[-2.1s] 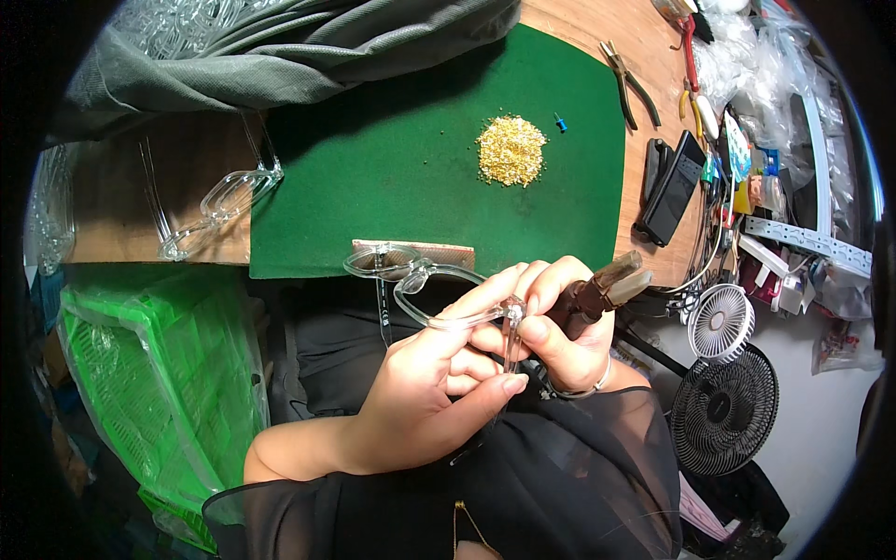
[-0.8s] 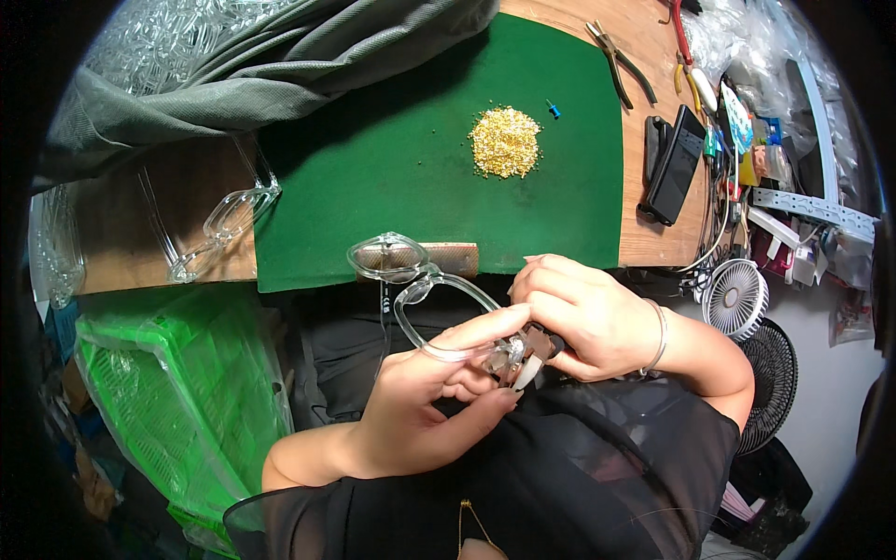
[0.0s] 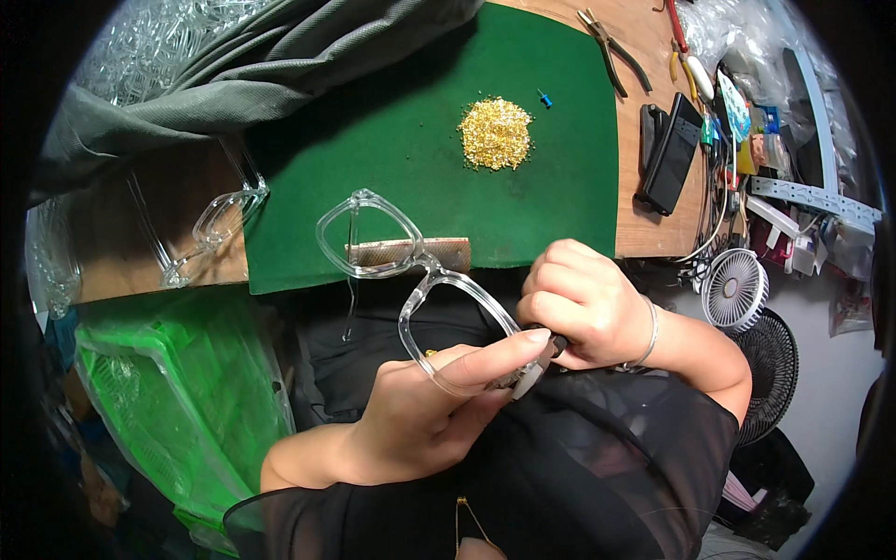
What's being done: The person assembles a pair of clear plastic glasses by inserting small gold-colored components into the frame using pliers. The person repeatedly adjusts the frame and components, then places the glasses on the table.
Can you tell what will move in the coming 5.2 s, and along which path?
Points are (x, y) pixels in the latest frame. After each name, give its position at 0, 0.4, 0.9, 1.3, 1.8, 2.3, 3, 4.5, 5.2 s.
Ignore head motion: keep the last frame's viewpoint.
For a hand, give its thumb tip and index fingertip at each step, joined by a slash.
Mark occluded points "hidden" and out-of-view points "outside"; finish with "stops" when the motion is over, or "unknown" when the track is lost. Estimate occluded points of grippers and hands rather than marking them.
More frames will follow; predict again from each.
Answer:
clear plastic glasses frame: (427, 263) (418, 264) (418, 276) (423, 267) (374, 192) (381, 198) (400, 186) (458, 199) (458, 202)
brown pliers with padded jaws: (543, 351) (531, 344) (540, 263) (527, 234) (476, 218) (514, 192) (513, 194) (584, 343) (580, 368)
left hand: (498, 391)/(538, 336) (488, 385)/(514, 315) (474, 364)/(458, 244) (454, 344)/(452, 229) (469, 371)/(467, 299) (427, 329)/(284, 209) (467, 321)/(338, 196) (502, 344)/(400, 207) (503, 345)/(394, 213)
right hand: (536, 332)/(536, 312) (533, 335)/(526, 307) (527, 289)/(522, 262) (507, 258)/(497, 225) (495, 231)/(485, 175) (512, 204)/(515, 188) (511, 206)/(516, 189) (496, 345)/(506, 325) (498, 351)/(500, 333)

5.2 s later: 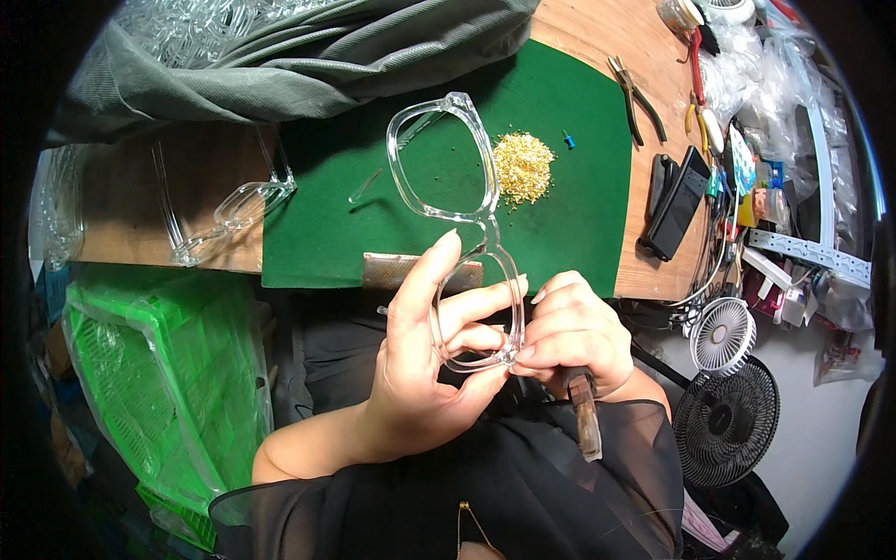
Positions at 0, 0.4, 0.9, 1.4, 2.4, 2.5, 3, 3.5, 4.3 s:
clear plastic glasses frame: (489, 228) (487, 232) (484, 237) (469, 231) (477, 225) (477, 225) (476, 222) (480, 222) (489, 221)
brown pliers with padded jaws: (581, 392) (586, 377) (533, 356) (563, 327) (559, 304) (553, 306) (533, 354) (524, 350) (521, 349)
left hand: (510, 365)/(434, 230) (511, 372)/(439, 229) (500, 374)/(439, 234) (503, 365)/(425, 238) (510, 354)/(428, 224) (505, 357)/(433, 225) (497, 362)/(429, 218) (496, 358)/(428, 220) (490, 353)/(433, 215)
right hand: (507, 370)/(513, 353) (505, 379)/(515, 353) (521, 388)/(516, 357) (519, 363)/(503, 326) (520, 341)/(509, 335) (521, 346)/(510, 340) (522, 387)/(527, 360) (505, 374)/(531, 354) (501, 372)/(527, 352)

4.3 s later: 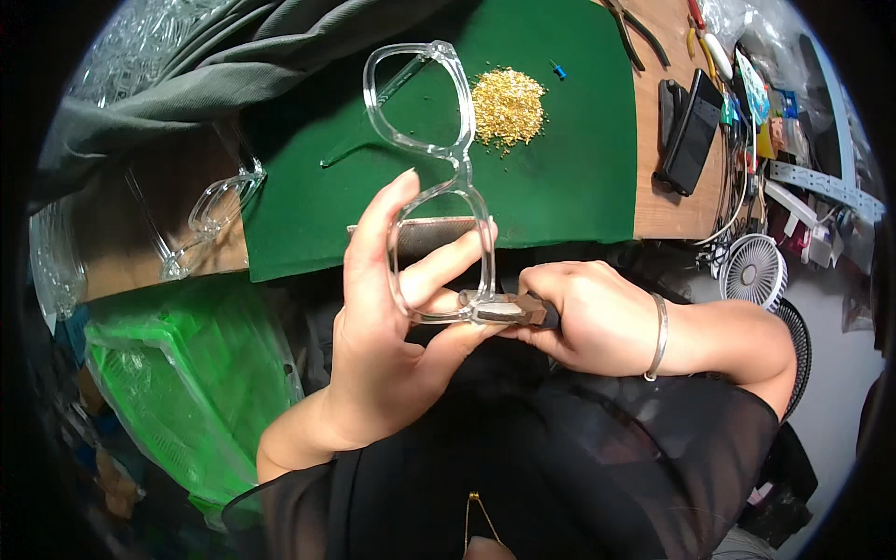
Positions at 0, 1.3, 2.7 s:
clear plastic glasses frame: (462, 171) (465, 176) (556, 174)
left hand: (490, 322)/(392, 177) (483, 351)/(367, 174) (463, 351)/(490, 309)
right hand: (508, 341)/(537, 313) (518, 325)/(505, 290) (514, 286)/(511, 277)

